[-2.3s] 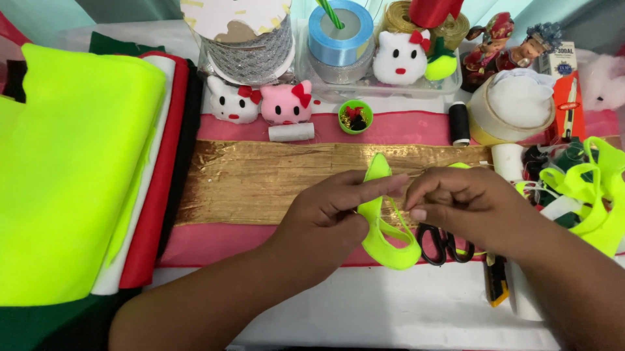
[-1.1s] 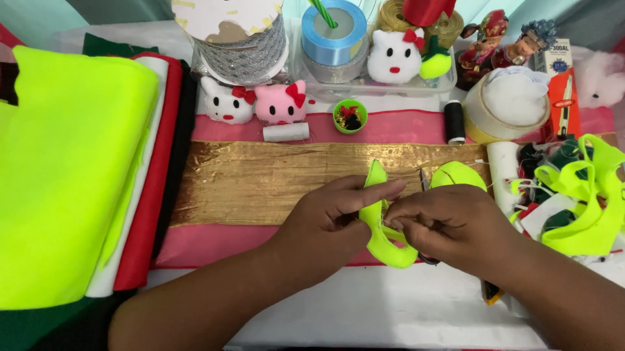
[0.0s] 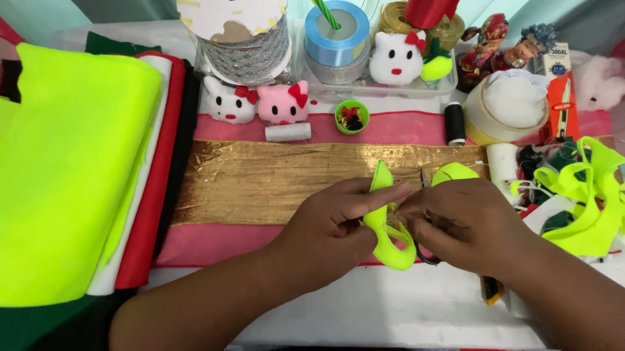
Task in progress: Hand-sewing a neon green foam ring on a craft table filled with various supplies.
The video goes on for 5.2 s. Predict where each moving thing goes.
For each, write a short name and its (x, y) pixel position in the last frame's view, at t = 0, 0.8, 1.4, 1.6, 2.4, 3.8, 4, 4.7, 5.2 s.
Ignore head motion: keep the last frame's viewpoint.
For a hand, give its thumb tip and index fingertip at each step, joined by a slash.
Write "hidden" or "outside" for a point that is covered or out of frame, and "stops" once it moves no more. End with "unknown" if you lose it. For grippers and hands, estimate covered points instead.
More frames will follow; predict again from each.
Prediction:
neon green foam ring: (384, 219) (381, 218) (388, 210) (387, 207) (385, 214) (382, 215) (381, 214) (375, 201) (378, 202)
sewing needle with white thread: (394, 214) hidden hidden hidden (399, 208) (421, 180) (416, 179) (447, 173) (420, 192)
left hand: (364, 231)/(406, 188) (358, 227)/(403, 184) (372, 231)/(408, 188) (376, 233)/(409, 188) (363, 232)/(407, 184) (359, 230)/(404, 183) (352, 227)/(400, 177) (366, 218)/(399, 170) (370, 217)/(396, 172)
right hand: (412, 219)/(403, 215) (422, 225)/(404, 210) (405, 232)/(404, 216) (401, 228)/(398, 217) (407, 215)/(404, 186) (436, 175)/(435, 187) (439, 180)/(432, 177) (469, 162)/(452, 178) (421, 215)/(389, 204)

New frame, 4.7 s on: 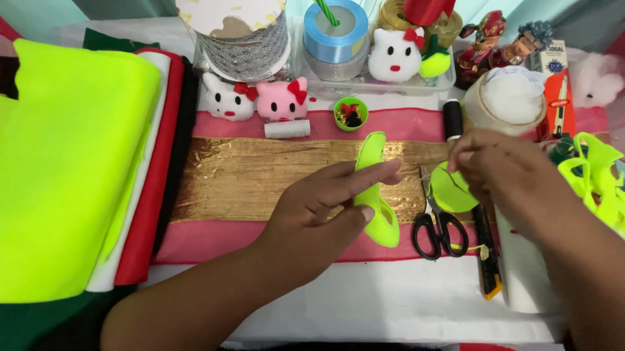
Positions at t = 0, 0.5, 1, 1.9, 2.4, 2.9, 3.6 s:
neon green foam ring: (372, 195) (375, 196) (377, 200) (379, 204) stops
sewing needle with white thread: (444, 168) (418, 187) (388, 209) (390, 215) (391, 218) hidden hidden
left hand: (364, 211)/(397, 164) (368, 211)/(394, 166) (373, 215)/(398, 171) (374, 218)/(400, 173) (377, 223)/(403, 177) (375, 220)/(402, 172) (380, 223)/(399, 173)
right hand: (466, 157)/(449, 174) (419, 209)/(387, 199) (411, 213)/(395, 214) (410, 218)/(391, 222) (405, 221)/(390, 228) (398, 215)/(392, 219) (400, 221)/(396, 202)

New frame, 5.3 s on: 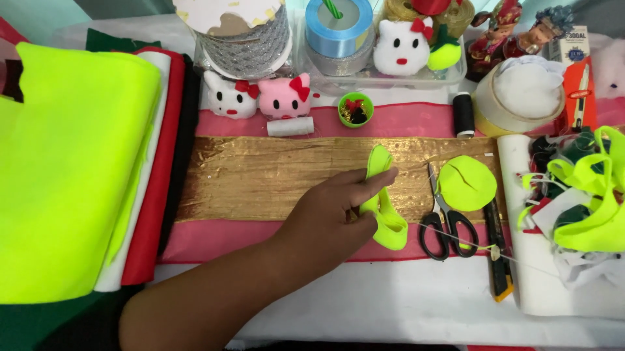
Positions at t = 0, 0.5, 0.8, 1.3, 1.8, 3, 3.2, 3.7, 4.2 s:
neon green foam ring: (382, 199) (381, 200) (374, 198) (361, 180) (363, 167) (362, 169) (361, 170) (361, 168) (365, 165)
left hand: (365, 219)/(393, 173) (368, 219)/(394, 170) (363, 210)/(391, 160) (366, 196)/(381, 156) (368, 186)/(381, 163) (375, 204)/(382, 156) (374, 203)/(382, 158) (372, 202)/(390, 164) (372, 205)/(403, 182)

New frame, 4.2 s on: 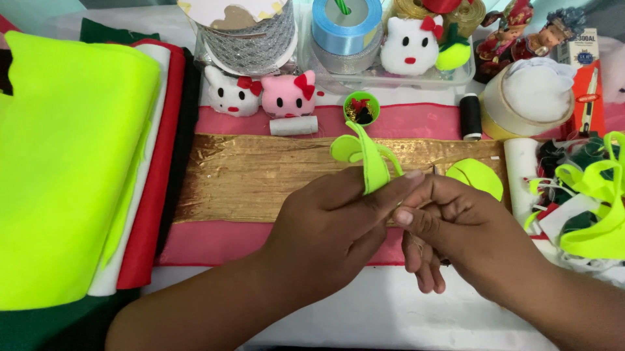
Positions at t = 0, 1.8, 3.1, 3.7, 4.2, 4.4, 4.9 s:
neon green foam ring: (371, 164) (385, 211) (387, 204) (386, 205) stops
sewing needle with white thread: (400, 205) hidden (398, 218) (398, 218) (398, 219) (398, 220) (396, 224)
left hand: (377, 205)/(412, 182) (366, 236)/(417, 189) (378, 231)/(415, 170) stops

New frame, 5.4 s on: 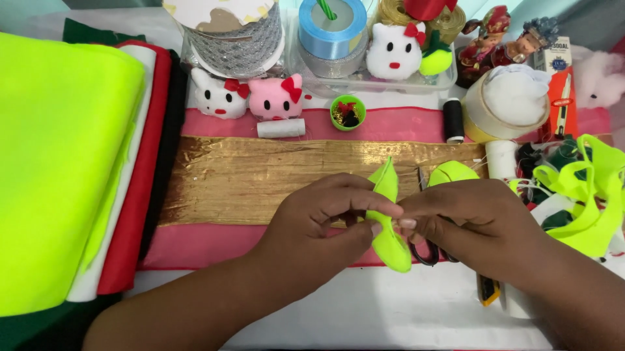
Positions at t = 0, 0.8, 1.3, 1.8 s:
left hand: (375, 226)/(398, 213) (382, 225)/(395, 199) stops

